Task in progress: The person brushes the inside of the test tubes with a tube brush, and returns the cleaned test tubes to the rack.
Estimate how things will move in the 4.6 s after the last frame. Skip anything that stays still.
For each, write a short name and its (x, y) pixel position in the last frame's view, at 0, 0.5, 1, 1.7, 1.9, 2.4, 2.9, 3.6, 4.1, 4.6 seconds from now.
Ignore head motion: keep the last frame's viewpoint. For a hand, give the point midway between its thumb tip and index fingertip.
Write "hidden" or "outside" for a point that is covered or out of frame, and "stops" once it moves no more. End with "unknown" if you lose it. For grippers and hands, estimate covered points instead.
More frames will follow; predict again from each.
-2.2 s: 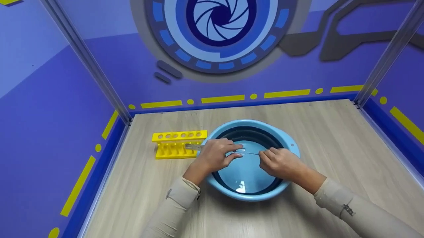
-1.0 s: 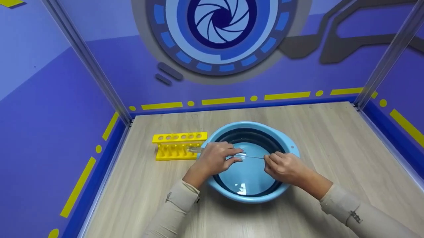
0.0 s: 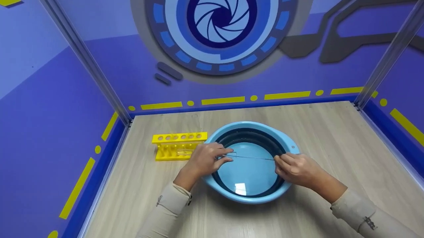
clear glass test tube: (207, 153) (204, 153) (201, 154) (198, 155) (195, 154) (196, 152) (201, 149) (207, 149) (215, 152) (218, 152)
wire-handled tube brush: (238, 157) (243, 156) (251, 156) (259, 155) (261, 154) (264, 150) (266, 149) (249, 150) (235, 154) (229, 154)
left hand: (237, 157) (234, 157) (230, 157) (225, 156) (224, 155) (222, 153) (226, 150) (232, 150) (240, 155) (243, 155)
right hand: (275, 164) (281, 163) (288, 163) (299, 160) (301, 159) (305, 156) (308, 156) (287, 158) (271, 163) (263, 162)

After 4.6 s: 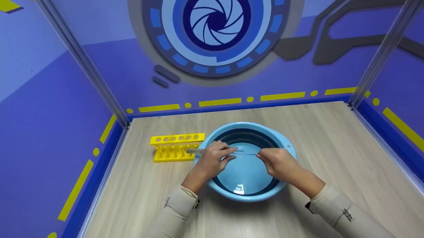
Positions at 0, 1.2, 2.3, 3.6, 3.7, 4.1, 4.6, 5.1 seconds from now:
right hand: (259, 161) (255, 160) (259, 154) (258, 160) (259, 161) (261, 161) (264, 162) (269, 164)

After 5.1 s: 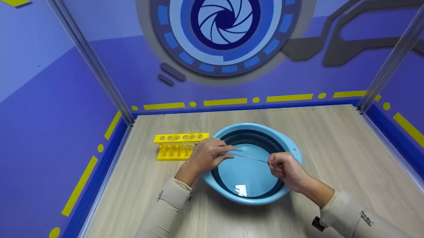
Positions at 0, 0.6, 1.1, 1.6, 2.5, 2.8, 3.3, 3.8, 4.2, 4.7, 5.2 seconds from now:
clear glass test tube: (213, 149) (209, 150) (204, 151) (200, 153) (195, 153) (192, 153) (196, 155) (210, 156) (216, 157) stops
wire-handled tube brush: (235, 154) (240, 157) (245, 158) (252, 158) (257, 157) (253, 156) (252, 156) (230, 160) (227, 159) stops
left hand: (238, 156) (232, 156) (229, 157) (224, 157) (220, 155) (217, 155) (221, 156) (235, 161) (241, 162) stops
right hand: (275, 167) (281, 168) (287, 167) (293, 166) (297, 163) (292, 164) (290, 164) (266, 169) (261, 168) stops

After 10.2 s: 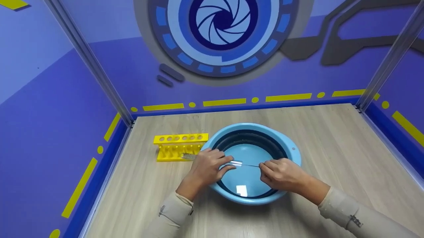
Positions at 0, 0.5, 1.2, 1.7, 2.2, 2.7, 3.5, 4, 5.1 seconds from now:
clear glass test tube: (212, 159) (199, 159) (195, 159) (192, 159) (188, 159) (183, 158) (178, 148) (169, 134) (173, 133)
wire-handled tube brush: (224, 161) (235, 163) (241, 164) (244, 165) (244, 165) (254, 160) (262, 164) (254, 165) (255, 165)
left hand: (237, 166) (223, 164) (222, 162) (218, 163) (213, 161) (207, 159) (196, 147) (179, 130) (182, 127)
right hand: (262, 172) (273, 171) (279, 175) (280, 176) (281, 175) (293, 169) (294, 157) (286, 160) (287, 161)

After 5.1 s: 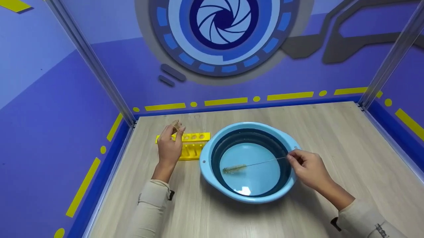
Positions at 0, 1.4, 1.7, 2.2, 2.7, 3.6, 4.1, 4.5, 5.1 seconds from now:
right hand: (289, 160) (288, 160) (288, 160) (288, 162) (289, 162) (289, 162) (289, 161) (286, 163) (283, 169)

